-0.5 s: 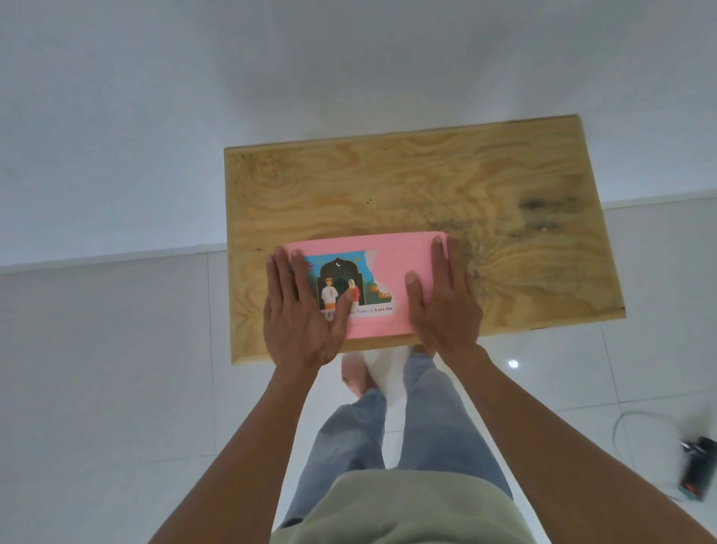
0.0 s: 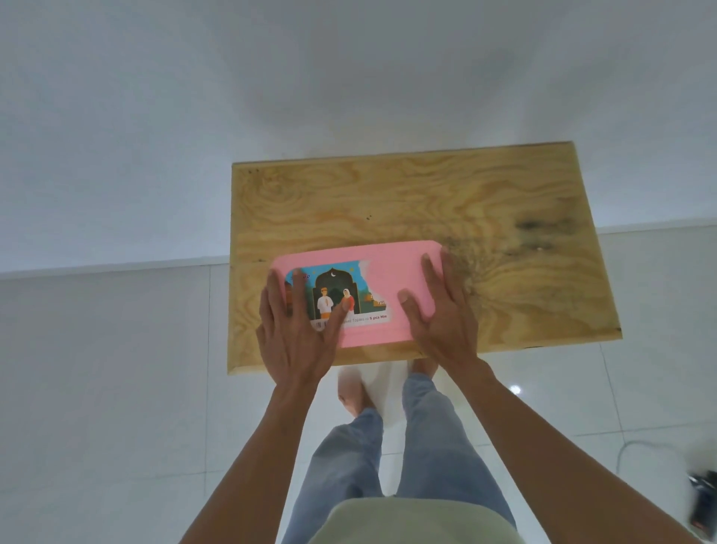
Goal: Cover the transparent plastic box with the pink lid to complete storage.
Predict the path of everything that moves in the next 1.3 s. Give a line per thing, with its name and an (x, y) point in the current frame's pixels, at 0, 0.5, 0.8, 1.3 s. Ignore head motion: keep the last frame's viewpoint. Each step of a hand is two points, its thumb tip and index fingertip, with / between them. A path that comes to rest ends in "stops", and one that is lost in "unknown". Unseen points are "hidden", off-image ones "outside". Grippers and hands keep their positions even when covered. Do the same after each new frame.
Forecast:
plastic box with pink lid: (361, 295) (366, 258) (365, 193) (362, 167)
left hand: (344, 299)/(294, 272) (349, 261)/(302, 236) (348, 190)/(302, 168) (339, 166)/(301, 146)
right hand: (408, 291)/(430, 253) (412, 254)/(434, 230) (409, 184)/(431, 162) (403, 162)/(422, 137)

